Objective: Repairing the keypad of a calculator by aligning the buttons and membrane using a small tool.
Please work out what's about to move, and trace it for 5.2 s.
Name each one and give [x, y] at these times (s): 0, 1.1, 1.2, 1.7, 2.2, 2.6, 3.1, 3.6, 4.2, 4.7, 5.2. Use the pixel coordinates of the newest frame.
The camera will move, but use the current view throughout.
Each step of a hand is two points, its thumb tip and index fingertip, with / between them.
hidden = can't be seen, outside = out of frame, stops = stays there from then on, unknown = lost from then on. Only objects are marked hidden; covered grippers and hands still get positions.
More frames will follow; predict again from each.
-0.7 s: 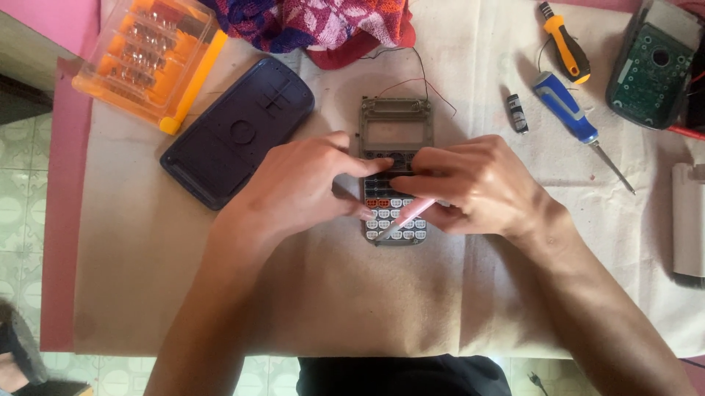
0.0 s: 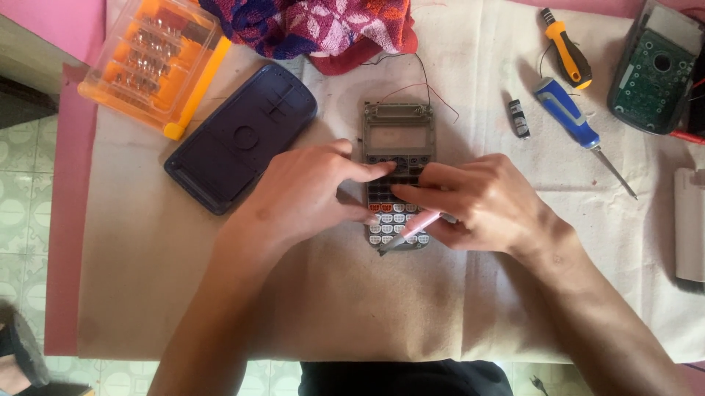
pink and grey pen-shaped cleaning tool: [419, 222] [399, 201] [404, 191] [409, 177] [410, 172] [478, 145] [452, 160] [478, 138] [440, 154] [411, 177] [405, 174]
small dark calculator button: hidden hidden hidden hidden hidden [449, 178] [450, 176] [408, 125] [364, 105] [373, 118] [371, 113]
left hand: [378, 223]/[389, 168] [397, 219]/[390, 174] [379, 223]/[391, 167] [379, 228]/[385, 178] [379, 229]/[387, 174] [418, 208]/[428, 149] [446, 178]/[454, 163] [399, 132]/[406, 116] [361, 108]/[367, 87] [371, 130]/[363, 115] [369, 129]/[363, 106]
right hand: [424, 209]/[399, 193] [413, 208]/[392, 188] [416, 203]/[389, 186] [400, 186]/[405, 181] [405, 183]/[409, 175] [458, 180]/[445, 186] [442, 172]/[443, 192] [488, 121]/[441, 121] [453, 149]/[422, 157] [424, 190]/[408, 200] [417, 186]/[401, 198]

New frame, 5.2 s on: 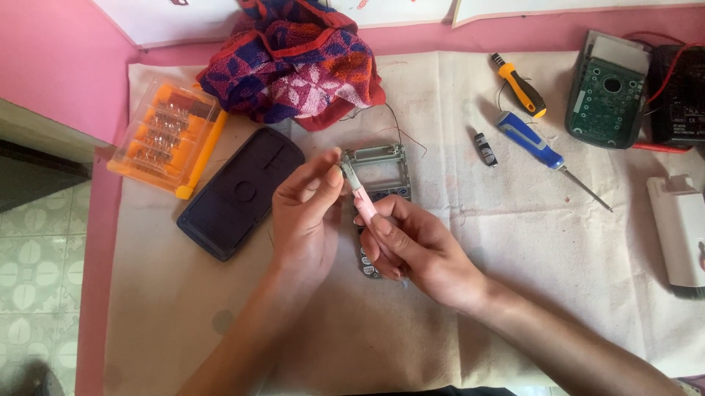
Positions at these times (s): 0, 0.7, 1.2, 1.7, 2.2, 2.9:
pink and grey pen-shaped cleaning tool: [368, 212] [367, 210] [367, 209] [458, 187] [434, 218] [443, 229]
small dark calculator button: [339, 163] hidden hidden [363, 183] [376, 199] [397, 224]
left hand: [338, 176]/[332, 157] [339, 174]/[343, 184] [341, 175]/[346, 183] [360, 191]/[368, 176] [392, 213]/[390, 203] [391, 229]/[387, 224]
right hand: [378, 222]/[368, 233] [376, 213]/[361, 232] [375, 214]/[362, 235] [418, 195]/[428, 203] [398, 212]/[397, 198] [408, 235]/[404, 219]

